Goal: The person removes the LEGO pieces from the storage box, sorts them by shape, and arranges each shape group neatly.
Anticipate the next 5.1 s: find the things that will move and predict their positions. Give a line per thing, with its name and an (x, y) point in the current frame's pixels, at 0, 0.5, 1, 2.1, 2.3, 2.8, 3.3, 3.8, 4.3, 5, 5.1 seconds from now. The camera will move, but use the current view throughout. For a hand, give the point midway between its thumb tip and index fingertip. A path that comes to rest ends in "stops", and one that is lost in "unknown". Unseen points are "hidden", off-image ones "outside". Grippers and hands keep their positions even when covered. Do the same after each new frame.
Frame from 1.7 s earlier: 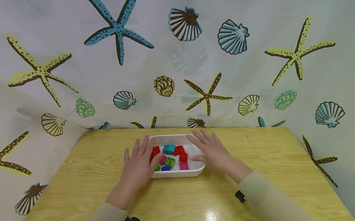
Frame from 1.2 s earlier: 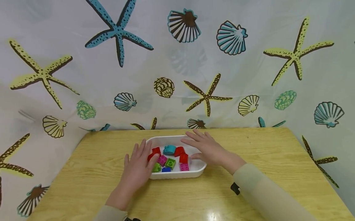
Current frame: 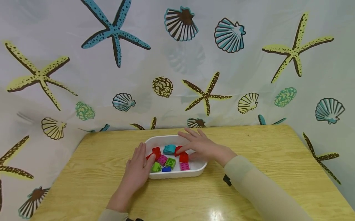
red LEGO brick: (184, 158) (183, 156) (183, 148) (215, 139) (220, 141) (221, 146) stops
right hand: (174, 151) (174, 151) (174, 145) (202, 136) (206, 138) (207, 142) (207, 144) (207, 145) (207, 144) (193, 134) (188, 134)

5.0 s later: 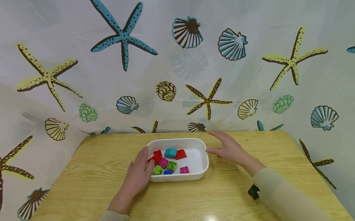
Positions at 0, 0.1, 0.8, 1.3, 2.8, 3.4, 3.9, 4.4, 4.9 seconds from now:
red LEGO brick: (181, 153) (181, 153) (181, 153) (181, 153) (181, 155) (184, 155) (187, 151) (190, 146) (201, 141)
right hand: (195, 137) (190, 138) (175, 145) (172, 147) (172, 151) (175, 150) (177, 147) (180, 143) (190, 139)

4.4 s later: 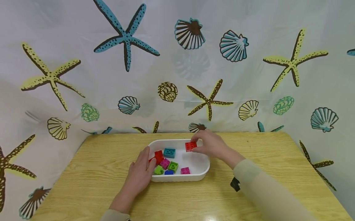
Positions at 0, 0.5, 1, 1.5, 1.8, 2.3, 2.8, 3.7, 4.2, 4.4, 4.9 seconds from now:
red LEGO brick: (191, 146) (202, 142) (219, 142) (232, 146) (237, 147) (240, 151) stops
right hand: (181, 143) (191, 139) (207, 139) (218, 143) (222, 144) (225, 148) (226, 149) (225, 149) (224, 147) (222, 142) (205, 138)

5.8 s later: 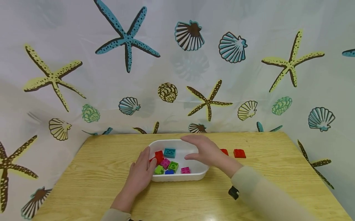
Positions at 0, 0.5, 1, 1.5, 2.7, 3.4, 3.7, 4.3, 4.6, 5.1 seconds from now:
teal LEGO brick: (170, 153) (170, 153) (170, 153) (170, 153) (170, 152) (170, 152) (171, 152) (178, 150) (177, 151) (178, 146)
right hand: (173, 144) (165, 146) (162, 148) (162, 148) (162, 149) (162, 148) (163, 148) (167, 145) stops

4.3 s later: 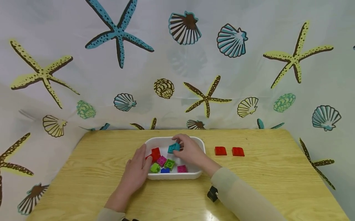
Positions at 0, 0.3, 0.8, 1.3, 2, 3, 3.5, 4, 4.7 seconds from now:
teal LEGO brick: (174, 148) (173, 149) (174, 144) (189, 141) (218, 141) (250, 147) (256, 151) (254, 152) (253, 152)
right hand: (164, 142) (163, 142) (162, 142) (177, 135) (204, 138) (232, 144) (238, 147) stops

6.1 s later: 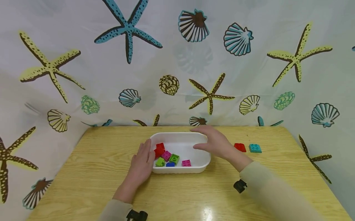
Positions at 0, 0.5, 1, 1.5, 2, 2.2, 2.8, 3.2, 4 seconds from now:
red LEGO brick: (160, 147) (160, 147) (160, 147) (160, 147) (161, 149) (161, 149) (161, 149) (161, 149) (165, 142)
right hand: (182, 135) (161, 141) (154, 143) (151, 145) (151, 146) (151, 146) (150, 147) (150, 148) (156, 139)

